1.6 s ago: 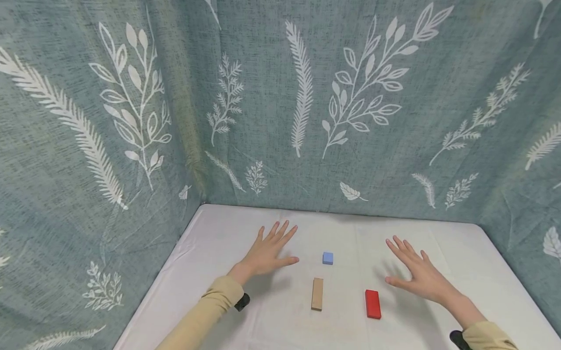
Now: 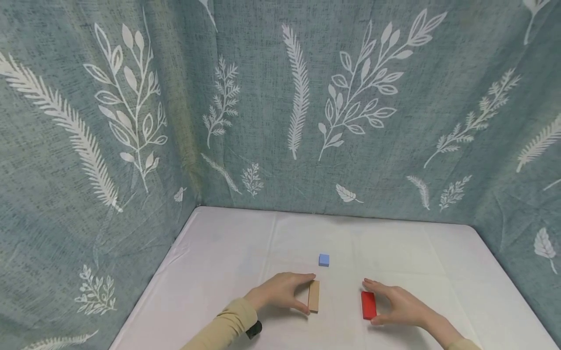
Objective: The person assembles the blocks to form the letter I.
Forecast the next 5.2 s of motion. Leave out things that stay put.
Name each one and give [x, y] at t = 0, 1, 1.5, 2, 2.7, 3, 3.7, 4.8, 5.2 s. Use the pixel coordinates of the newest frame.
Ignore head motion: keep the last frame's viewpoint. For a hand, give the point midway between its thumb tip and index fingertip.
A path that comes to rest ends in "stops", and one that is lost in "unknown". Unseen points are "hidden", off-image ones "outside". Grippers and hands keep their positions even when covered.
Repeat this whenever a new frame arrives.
red rectangular block: [369, 305] [370, 305] [369, 306] [371, 296] [365, 289] [363, 289] [355, 294] [351, 306] [351, 309]
right hand: [351, 297] [353, 302] [354, 302] [356, 293] [351, 284] [349, 284] [342, 290] [337, 303] [337, 306]

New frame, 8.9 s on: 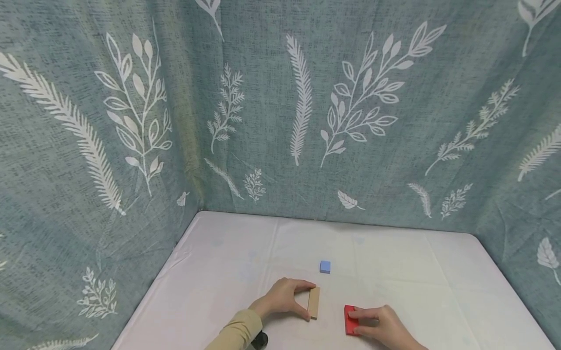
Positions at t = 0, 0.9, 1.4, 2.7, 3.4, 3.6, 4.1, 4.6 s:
long natural wood block: hidden [313, 302] [310, 293] [329, 269] [339, 269] [342, 269] [346, 270] [347, 274]

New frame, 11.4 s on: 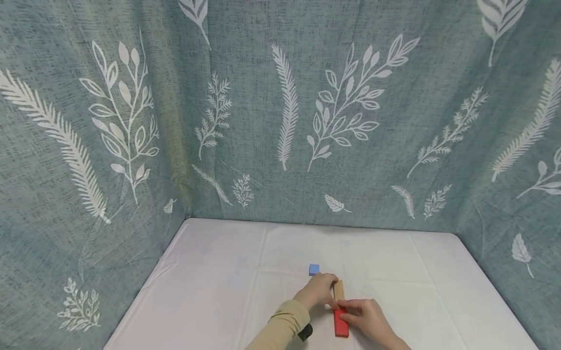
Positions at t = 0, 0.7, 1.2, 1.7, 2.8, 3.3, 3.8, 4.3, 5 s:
left hand: [326, 290] [325, 290] [320, 276] [310, 258] [302, 266] stops

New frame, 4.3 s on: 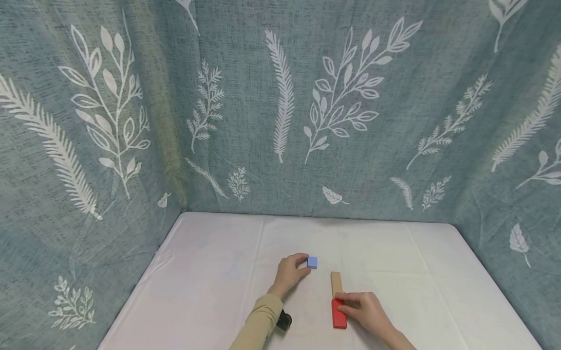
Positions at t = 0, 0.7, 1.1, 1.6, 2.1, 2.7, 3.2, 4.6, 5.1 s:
small blue cube: [312, 262] [313, 263] [313, 263] [312, 263] [312, 263] [312, 259] [311, 245] [336, 248] [335, 254]
left hand: [298, 260] [298, 260] [298, 260] [298, 260] [297, 260] [298, 256] [298, 240] [321, 243] [320, 249]

